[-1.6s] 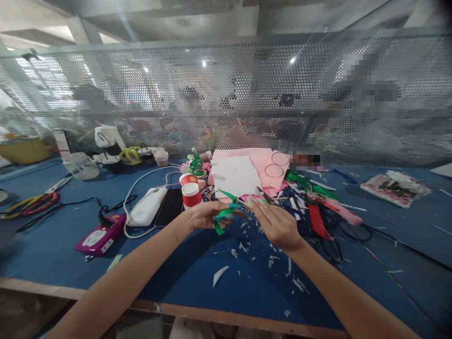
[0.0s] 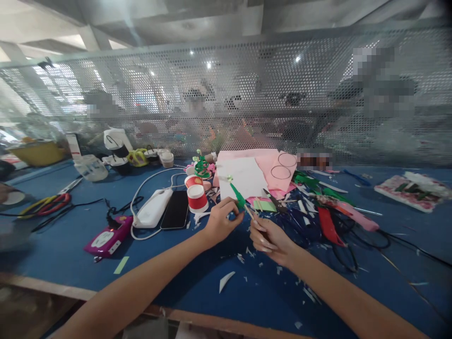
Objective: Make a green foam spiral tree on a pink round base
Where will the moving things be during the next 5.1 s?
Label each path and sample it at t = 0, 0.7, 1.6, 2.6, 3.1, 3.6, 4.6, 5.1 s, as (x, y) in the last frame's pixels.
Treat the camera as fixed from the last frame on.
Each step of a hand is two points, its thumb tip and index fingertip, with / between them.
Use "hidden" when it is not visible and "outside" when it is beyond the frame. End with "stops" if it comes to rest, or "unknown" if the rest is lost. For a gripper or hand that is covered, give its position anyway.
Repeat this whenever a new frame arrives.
green foam spiral strip on a wooden stick: (239, 197) (237, 203) (236, 202) (236, 201) (236, 201) (234, 202) stops
left hand: (242, 212)/(238, 219) (246, 210)/(236, 214) (241, 205)/(236, 208) (244, 207)/(240, 206) (245, 210)/(241, 208) (245, 210)/(244, 204) (247, 213)/(244, 204) (246, 211)/(242, 207)
right hand: (252, 212)/(262, 231) (251, 222)/(266, 230) (251, 212)/(250, 226) (244, 221)/(250, 229) (246, 221)/(253, 231) (249, 216)/(251, 230) (252, 213)/(259, 232) (247, 221)/(251, 226)

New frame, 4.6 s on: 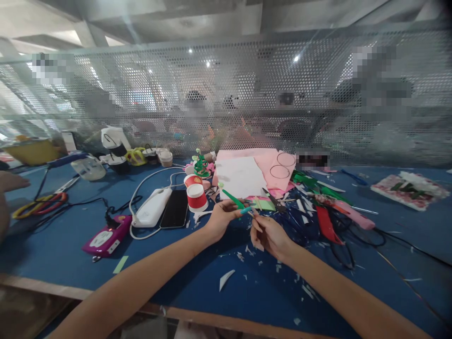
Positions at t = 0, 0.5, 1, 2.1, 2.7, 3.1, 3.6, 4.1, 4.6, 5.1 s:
left hand: (246, 212)/(244, 203) (246, 210)/(241, 206) (248, 214)/(244, 203) (246, 210)/(242, 203) (245, 208)/(241, 201) (246, 209)/(243, 202) (244, 208)/(240, 202) (242, 206)/(239, 191) (236, 200)/(235, 190) (235, 200)/(232, 189)
right hand: (251, 211)/(259, 230) (247, 220)/(251, 225) (253, 207)/(252, 226) (249, 213)/(251, 223) (247, 216)/(251, 225) (245, 216)/(249, 228) (245, 217)/(251, 230) (250, 210)/(253, 223) (246, 216)/(249, 226) (246, 219)/(250, 228)

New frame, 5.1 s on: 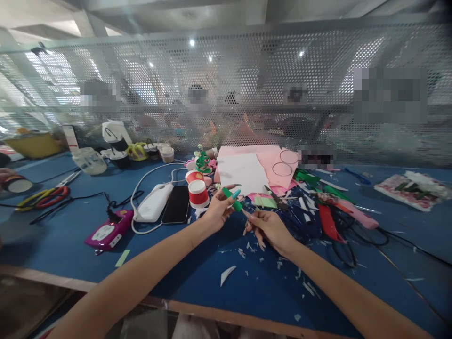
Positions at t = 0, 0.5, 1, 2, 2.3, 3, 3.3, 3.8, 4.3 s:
left hand: (238, 196)/(235, 186) (241, 199)/(237, 185) (236, 191)/(237, 185) (241, 198)/(240, 191) (244, 202)/(243, 194) (240, 198)/(236, 185) (239, 196)/(238, 186) (240, 198)/(233, 188) (231, 189)/(232, 184)

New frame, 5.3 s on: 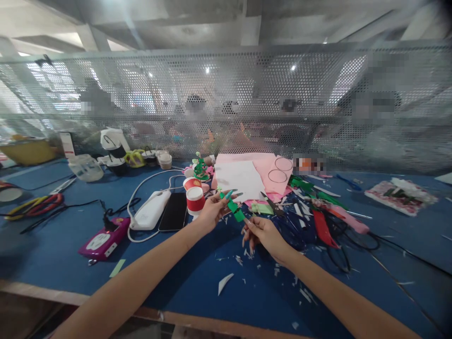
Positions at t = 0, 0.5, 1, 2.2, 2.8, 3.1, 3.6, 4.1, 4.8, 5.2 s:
green foam spiral strip on a wooden stick: (234, 208) (237, 206) (235, 205) (231, 205) (240, 194) (236, 194) (227, 184) (229, 187) (251, 200) (261, 211)
left hand: (231, 197)/(231, 192) (232, 198)/(230, 192) (235, 203)/(231, 194) (243, 212)/(240, 199) (248, 213)/(246, 209) (248, 212)/(247, 211) (236, 201)/(233, 199) (236, 204)/(232, 204) (249, 221)/(238, 203) (255, 234)/(247, 209)
right hand: (245, 220)/(246, 231) (250, 216)/(249, 225) (248, 217)/(247, 225) (243, 219)/(243, 227) (250, 213)/(249, 215) (246, 214)/(243, 216) (249, 217)/(246, 220) (245, 219)/(244, 224) (256, 212)/(262, 201) (259, 210)/(259, 205)

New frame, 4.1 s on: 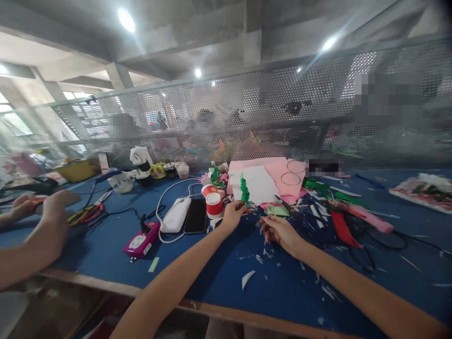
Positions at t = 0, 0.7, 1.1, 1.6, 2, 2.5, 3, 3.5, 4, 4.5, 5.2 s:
green foam spiral strip on a wooden stick: (244, 190) (266, 201) (277, 211) (275, 210) (275, 208) (270, 201) (266, 200) (273, 205) (271, 206) (267, 203) (269, 202)
left hand: (252, 206)/(248, 206) (266, 220)/(254, 205) (273, 232)/(263, 209) (279, 233)/(266, 212) (274, 231)/(261, 208) (274, 225)/(265, 211) (272, 222)/(259, 203) (273, 227)/(258, 204) (277, 229)/(264, 207) (275, 227)/(265, 207) (274, 226)/(264, 206)
right hand: (262, 218)/(262, 223) (272, 211)/(277, 201) (275, 209)/(274, 205) (279, 210)/(274, 195) (264, 221)/(271, 211) (273, 212)/(267, 206) (280, 204)/(275, 203) (265, 218)/(270, 210) (272, 211)/(265, 209) stops

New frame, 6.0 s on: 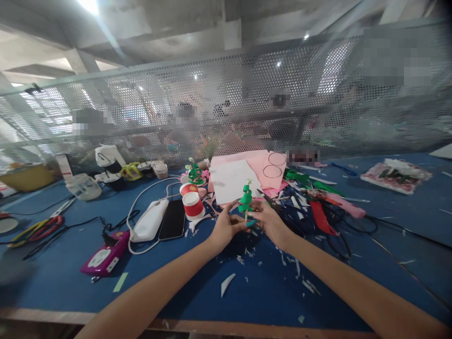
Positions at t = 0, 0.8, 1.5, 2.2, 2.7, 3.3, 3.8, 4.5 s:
green foam spiral strip on a wooden stick: (246, 200) (253, 203) (257, 203) (259, 203) (251, 200) (257, 200) (250, 203) (250, 202)
left hand: (252, 225)/(240, 202) (253, 231)/(238, 203) (255, 231)/(252, 205) (253, 230)/(253, 206) (253, 234)/(247, 203) (250, 228)/(246, 203) (252, 233)/(240, 198) (252, 230)/(241, 201)
right hand: (251, 212)/(249, 203) (242, 219)/(247, 210) (246, 220)/(244, 212) (247, 219)/(245, 209) (249, 218)/(252, 202) (248, 216)/(250, 205) (246, 218)/(249, 202) (245, 218)/(248, 210)

